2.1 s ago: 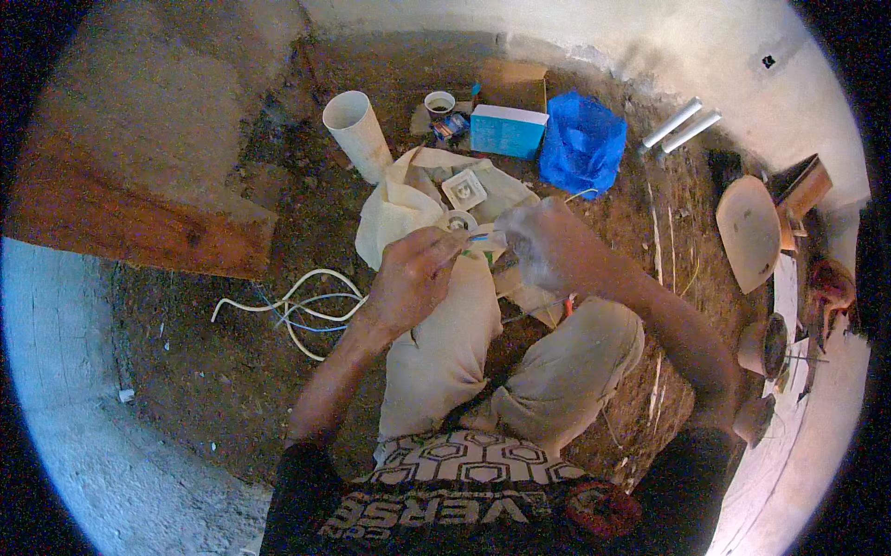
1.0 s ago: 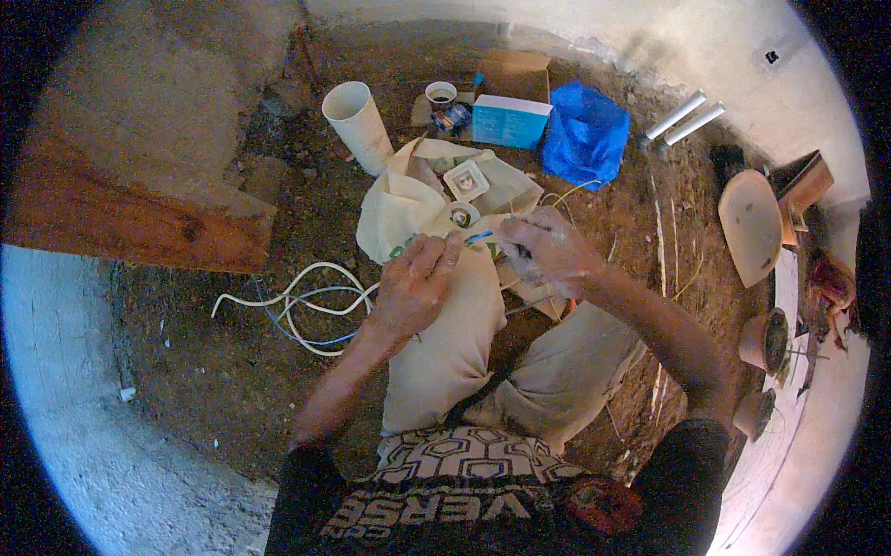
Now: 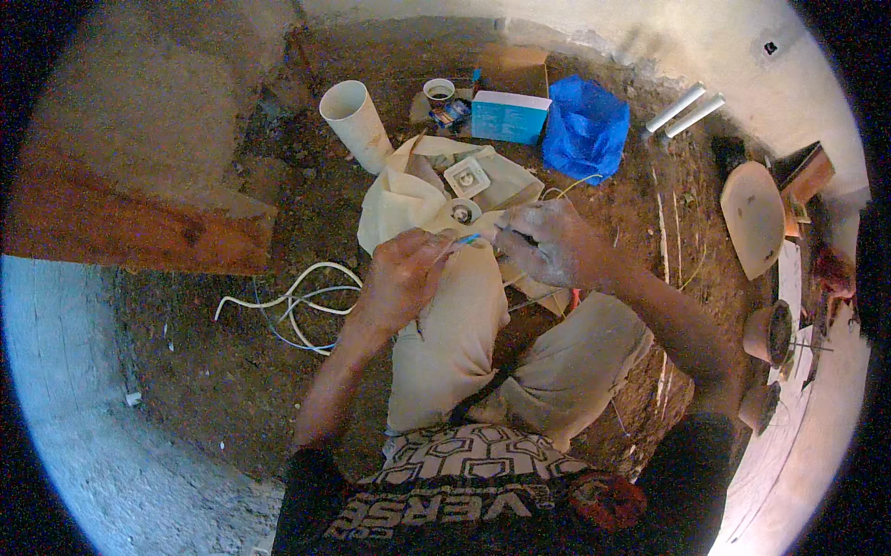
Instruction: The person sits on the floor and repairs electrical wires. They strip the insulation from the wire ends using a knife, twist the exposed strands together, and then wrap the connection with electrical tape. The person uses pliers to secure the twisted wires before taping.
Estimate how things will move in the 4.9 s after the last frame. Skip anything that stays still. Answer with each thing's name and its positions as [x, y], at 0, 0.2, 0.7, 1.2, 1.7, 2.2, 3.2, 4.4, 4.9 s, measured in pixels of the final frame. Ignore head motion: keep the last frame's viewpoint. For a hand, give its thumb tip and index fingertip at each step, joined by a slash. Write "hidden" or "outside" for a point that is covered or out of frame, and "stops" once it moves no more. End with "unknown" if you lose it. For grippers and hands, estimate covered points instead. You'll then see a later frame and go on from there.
white cable with blue wires: [317, 300] [318, 299] [314, 303] [362, 290] [376, 283] [338, 288] stops
orange-handled snips: [575, 296] [575, 296] [575, 296] [575, 296] [575, 296] [575, 296] [638, 272] [750, 179] [769, 183]
short wire piece: hidden hidden hidden hidden hidden [555, 234] [553, 226] [599, 186] [614, 193]
left hand: [441, 259]/[452, 235] [439, 250]/[453, 216] [429, 245]/[444, 230] [421, 195]/[432, 172] [425, 214]/[420, 200] [548, 244]/[547, 227] [555, 223]/[556, 207] [592, 195]/[594, 185] [607, 205]/[607, 201]
right hand: [495, 242]/[507, 236] [491, 208]/[503, 233] [519, 234]/[491, 210] [494, 190]/[486, 179] [540, 251]/[547, 250] [558, 239]/[555, 232] [570, 299]/[586, 273] [649, 232]/[656, 193] [625, 239]/[629, 206]

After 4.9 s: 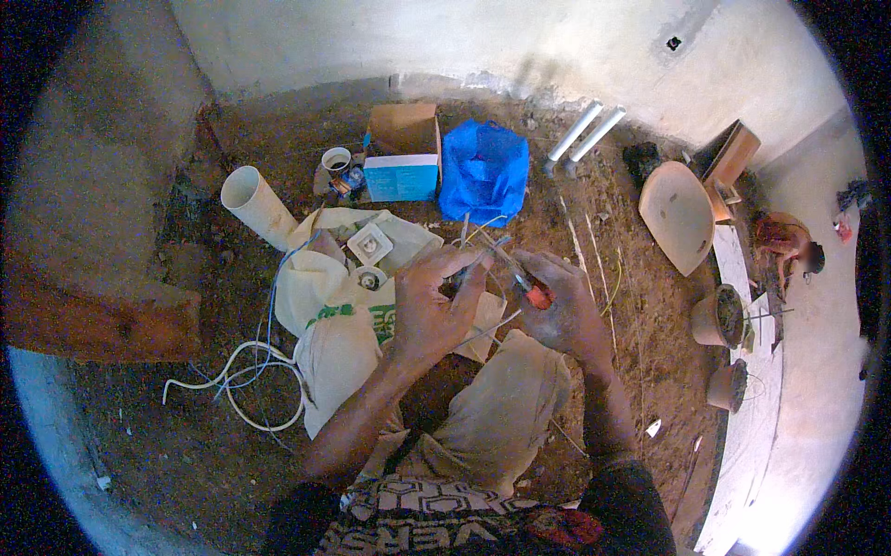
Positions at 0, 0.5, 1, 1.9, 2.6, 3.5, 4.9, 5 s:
orange-handled snips: [525, 282] [523, 287] [524, 292] [518, 298] [518, 280] [545, 249] [509, 287] [510, 287]
short wire piece: [490, 250] [487, 255] [487, 271] [474, 281] [466, 277] stops
left hand: [483, 265]/[484, 259] [481, 274]/[485, 259] [478, 285]/[490, 267] [475, 293]/[482, 284] [488, 270]/[453, 286] [475, 270]/[471, 256] [473, 277]/[481, 266] [473, 279]/[480, 269]
right hand: [515, 291]/[513, 257] [516, 297]/[515, 255] [515, 296]/[512, 252] [508, 306]/[504, 254] [481, 265]/[485, 246] [494, 265]/[514, 250] [519, 290]/[500, 254] [518, 293]/[501, 255]

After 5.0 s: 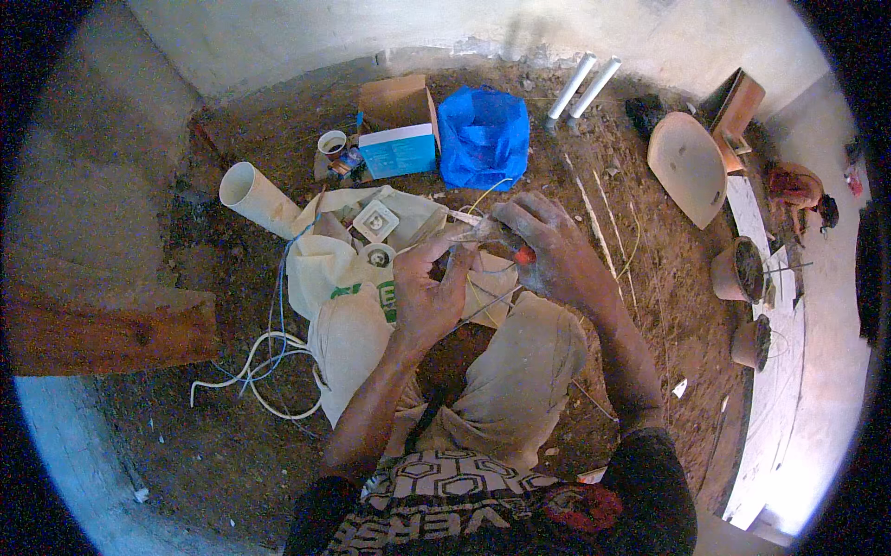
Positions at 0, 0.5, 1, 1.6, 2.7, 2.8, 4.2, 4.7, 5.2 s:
white cable with blue wires: [278, 364] [278, 364] [278, 364] [278, 364] [278, 364] [278, 364] [257, 376] [265, 374] [268, 374]
orange-handled snips: [510, 245] [511, 247] [506, 253] [509, 255] [550, 281] stops
short wire piece: [466, 236] [467, 239] [468, 250] [470, 250] [452, 233] [450, 230] [353, 270] [348, 265] [352, 275]
left hand: [470, 240]/[477, 229] [472, 246]/[478, 236] [502, 253]/[479, 254] [494, 250]/[456, 272] [440, 240]/[445, 238] [437, 241]/[442, 237] [347, 285]/[350, 278] [341, 261]/[338, 257] [339, 267]/[348, 272]
right hand: [522, 252]/[499, 214] [523, 251]/[501, 214] [505, 261]/[491, 230] [490, 262]/[490, 243] [463, 233]/[455, 236] [460, 228]/[451, 232] [349, 250]/[357, 251] [365, 264]/[370, 270] [367, 292]/[364, 274]

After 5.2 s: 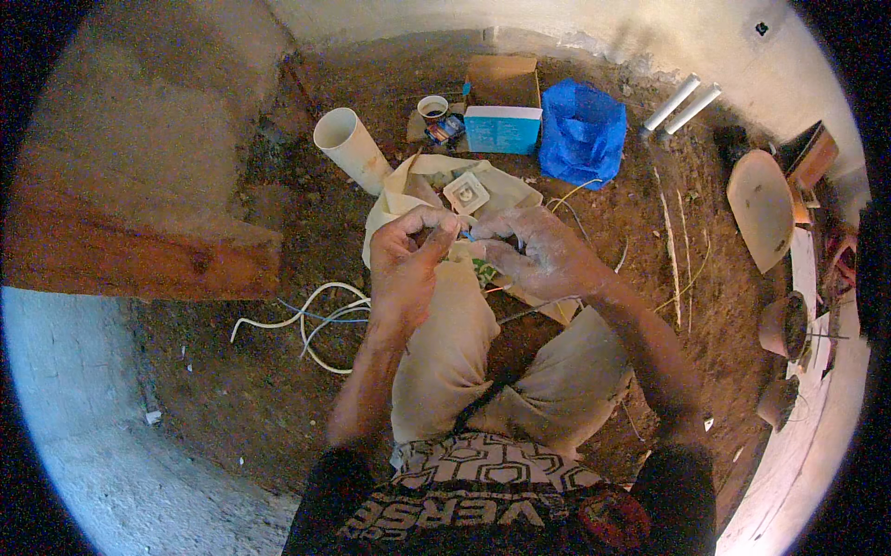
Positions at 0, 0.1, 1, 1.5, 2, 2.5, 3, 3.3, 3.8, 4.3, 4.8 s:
short wire piece: [466, 234] [465, 233] [468, 213] [472, 220] [478, 222] [476, 226] [478, 230] [480, 234] [485, 245] [485, 251] [477, 252]
left hand: [456, 223]/[461, 231] [454, 220]/[460, 226] [448, 200]/[466, 221] [446, 219]/[468, 228] [486, 242]/[483, 227] [487, 241]/[485, 236] [490, 253]/[487, 246] [491, 258]/[486, 242] [492, 265]/[477, 262] [498, 267]/[475, 267] [490, 264]/[476, 261]
right hand: [479, 253]/[477, 236] [479, 249]/[478, 235] [499, 246]/[493, 203] [499, 224]/[483, 205] [509, 218]/[491, 216] [509, 227]/[507, 231] [513, 231]/[511, 232] [514, 231]/[515, 244] [517, 250]/[521, 249] [519, 252]/[527, 250] [527, 249]/[526, 231]

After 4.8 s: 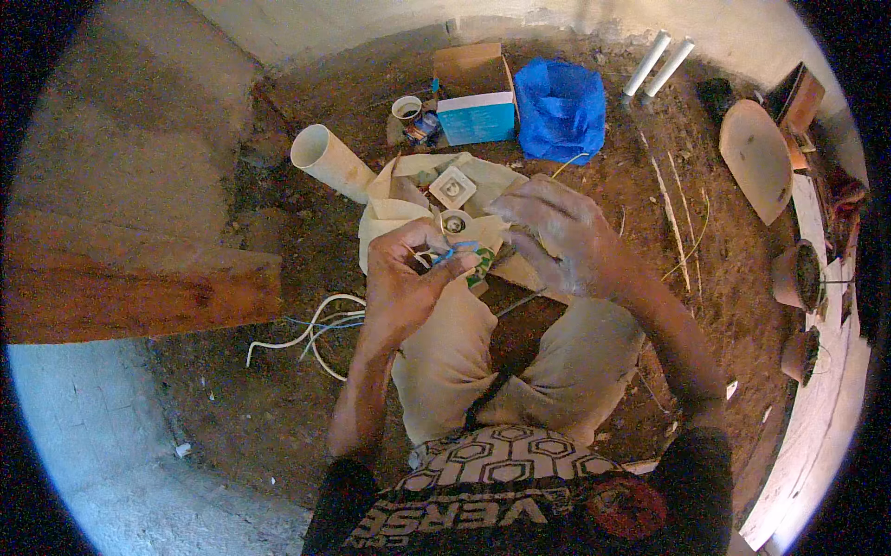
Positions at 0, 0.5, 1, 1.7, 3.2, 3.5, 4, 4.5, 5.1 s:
white cable with blue wires: [333, 325] [328, 323] [332, 322] [327, 334] [320, 322] [304, 337] [305, 337] [301, 334] [284, 335]
rusty metal pliers: hidden hidden hidden hidden [535, 234] [528, 234] [549, 235] [551, 242] [536, 191]
short wire piece: [457, 247] [454, 251] [460, 252] [436, 249] [425, 218] [410, 231] [400, 222] [415, 215] [408, 226]
left hand: [472, 258]/[457, 257] [470, 262]/[452, 261] [471, 252]/[450, 262] [454, 257]/[436, 255] [433, 227]/[421, 226] [422, 237]/[414, 235] [418, 231]/[401, 232] [430, 228]/[416, 228] [423, 236]/[399, 243]
right hand: [506, 238]/[502, 220] [516, 269]/[491, 247] [493, 240]/[491, 238] [511, 261]/[478, 238] [523, 233]/[530, 234] [519, 236]/[526, 238] [531, 221]/[535, 228] [541, 246]/[543, 241] [563, 204]/[541, 192]

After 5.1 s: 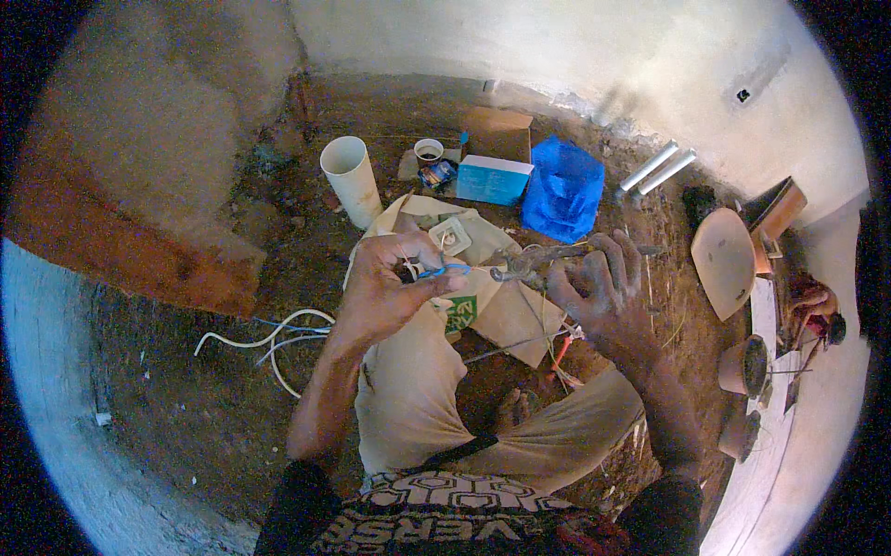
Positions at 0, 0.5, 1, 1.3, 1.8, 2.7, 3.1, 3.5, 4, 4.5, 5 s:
white cable with blue wires: [295, 342] [293, 340] [295, 338] [298, 341] [306, 342] [308, 336] [309, 334] [310, 335] stops
rusty metal pliers: [554, 265] [554, 269] [557, 274] [556, 275] [552, 289] [550, 287] [558, 279] [559, 281] [564, 285] [558, 304] [553, 300]
short wire piece: [445, 270] [446, 274] [449, 281] [455, 281] [461, 283] [462, 280] [462, 278] [464, 280] [467, 284] [476, 288] [461, 282]
left hand: [455, 282]/[434, 282] [456, 286]/[433, 285] [461, 291]/[439, 287] [467, 292]/[446, 287] [473, 293]/[456, 286] [477, 291]/[481, 275] [479, 290]/[476, 274] [474, 288]/[482, 271] [471, 289]/[485, 276] [473, 293]/[492, 280] [468, 289]/[479, 275]
right hand: [571, 281]/[560, 267] [563, 285]/[550, 274] [580, 283]/[569, 267] [580, 281]/[570, 244] [572, 305]/[565, 274] [576, 306]/[554, 257] [578, 290]/[560, 238] [582, 292]/[560, 244] [588, 290]/[576, 246] [574, 324]/[573, 297] [566, 331]/[560, 312]

